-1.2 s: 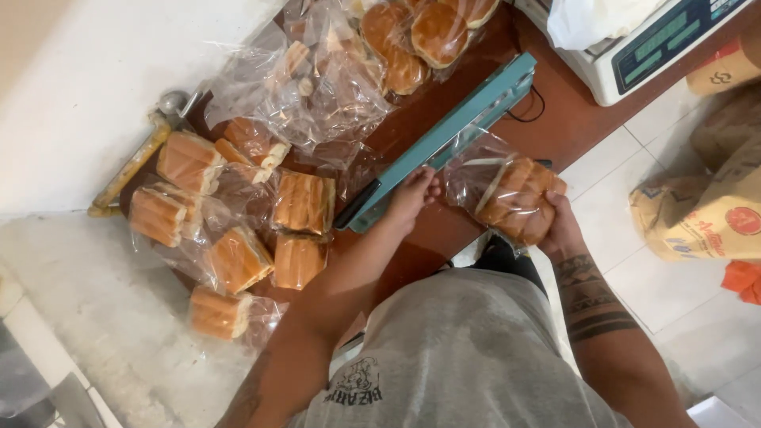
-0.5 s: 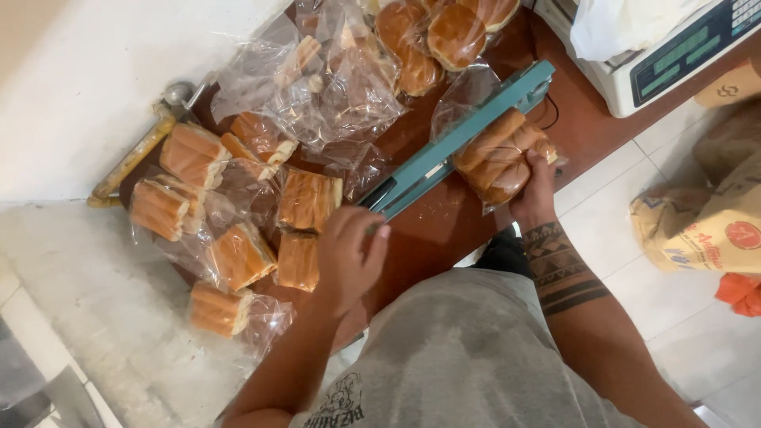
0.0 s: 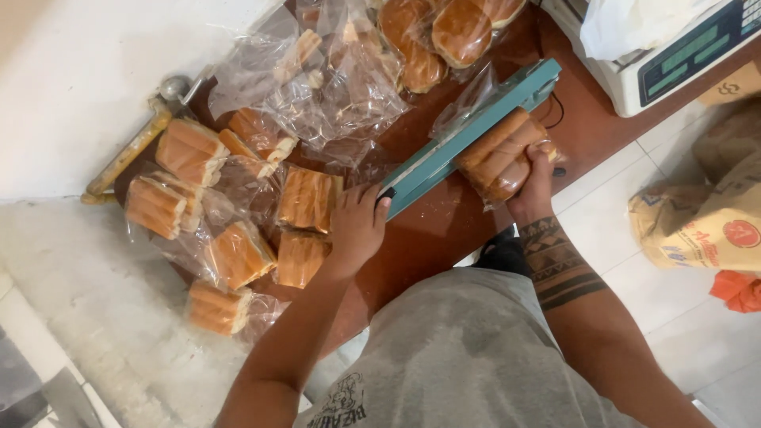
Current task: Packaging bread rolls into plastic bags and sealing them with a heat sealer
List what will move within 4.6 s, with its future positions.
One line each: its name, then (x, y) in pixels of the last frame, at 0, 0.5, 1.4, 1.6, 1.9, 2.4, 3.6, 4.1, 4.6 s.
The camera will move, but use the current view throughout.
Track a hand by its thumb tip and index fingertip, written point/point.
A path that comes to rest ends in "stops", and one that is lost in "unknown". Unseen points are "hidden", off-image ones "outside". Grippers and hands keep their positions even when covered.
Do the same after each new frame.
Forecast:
clear bag of golden bread rolls: (504, 155) (505, 158) (484, 165) (489, 160) (494, 159) (503, 154) (550, 149) (584, 148) (444, 220)
teal heat sealer: (464, 140) (461, 138) (432, 145) (437, 140) (438, 143) (447, 140) (474, 132) stops
clear plastic offcut strip: hidden hidden hidden hidden hidden hidden (468, 100) (386, 30) hidden
left hand: (388, 201)/(378, 186) (389, 204)/(380, 186) (383, 201)/(375, 191) (384, 199)/(376, 192) (385, 202)/(376, 191) (386, 202)/(376, 191) (450, 112)/(441, 92) (379, 46)/(371, 31) (458, 279)/(393, 220)
right hand: (528, 143)/(525, 139) (527, 147)/(532, 142) (505, 153)/(489, 134) (509, 150)/(489, 130) (523, 144)/(507, 136) (529, 141)/(518, 138) (566, 149)/(561, 131) (615, 158)/(610, 121) (462, 234)/(438, 197)

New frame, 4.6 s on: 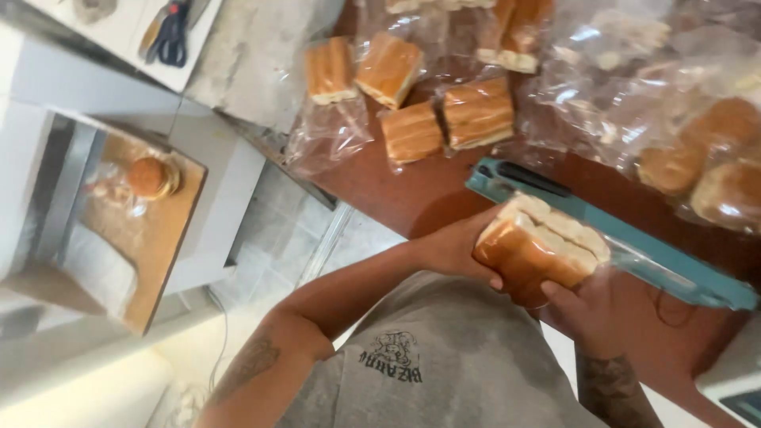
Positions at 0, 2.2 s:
clear bag of stacked bread rolls: (329, 71) (460, 248)
left hand: (502, 287)/(521, 203) (293, 145)/(391, 213)
right hand: (530, 271)/(550, 234) (515, 305)/(466, 223)

